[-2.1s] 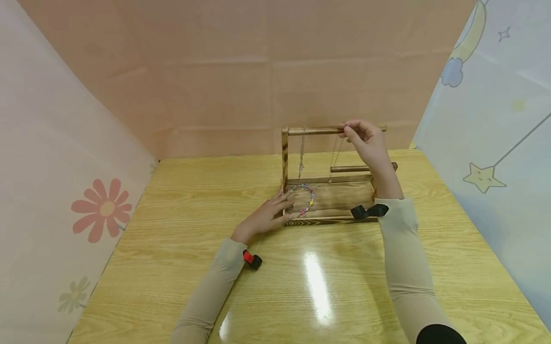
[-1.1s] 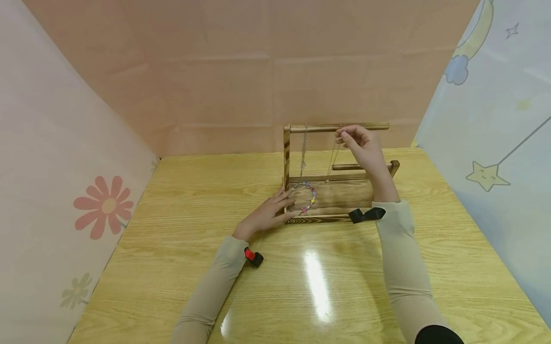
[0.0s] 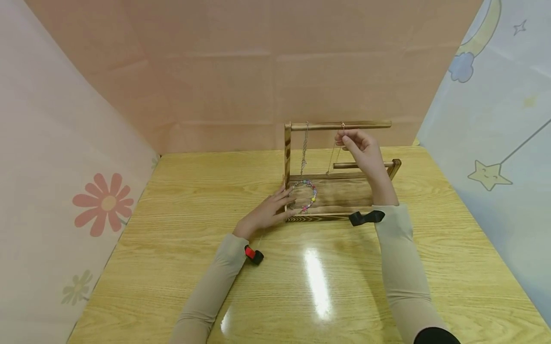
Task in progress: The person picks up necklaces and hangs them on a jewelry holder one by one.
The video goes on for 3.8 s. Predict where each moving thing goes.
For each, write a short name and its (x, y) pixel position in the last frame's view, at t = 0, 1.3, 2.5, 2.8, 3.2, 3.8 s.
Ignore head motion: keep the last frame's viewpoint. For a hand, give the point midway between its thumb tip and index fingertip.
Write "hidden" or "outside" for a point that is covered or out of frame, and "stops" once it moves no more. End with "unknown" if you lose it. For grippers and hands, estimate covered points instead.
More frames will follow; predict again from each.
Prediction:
right hand: (347, 135) (350, 142) (346, 153) (344, 154) (339, 157) (332, 163)

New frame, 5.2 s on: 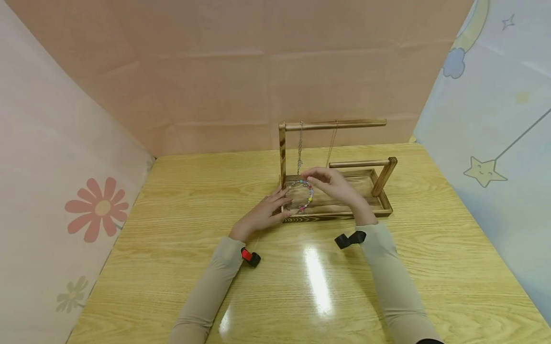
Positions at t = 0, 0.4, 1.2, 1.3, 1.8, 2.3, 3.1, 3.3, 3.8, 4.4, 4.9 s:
right hand: (310, 178) (309, 180) (309, 187) (309, 188) (309, 190) (310, 194) (310, 200) (310, 201) (310, 203) stops

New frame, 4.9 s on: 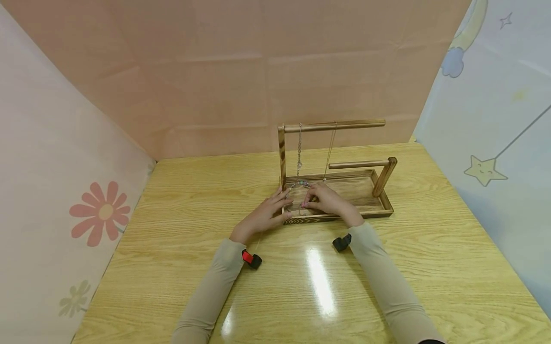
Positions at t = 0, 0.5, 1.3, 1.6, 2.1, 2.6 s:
right hand: (309, 208) (310, 203) (311, 189) (312, 188) stops

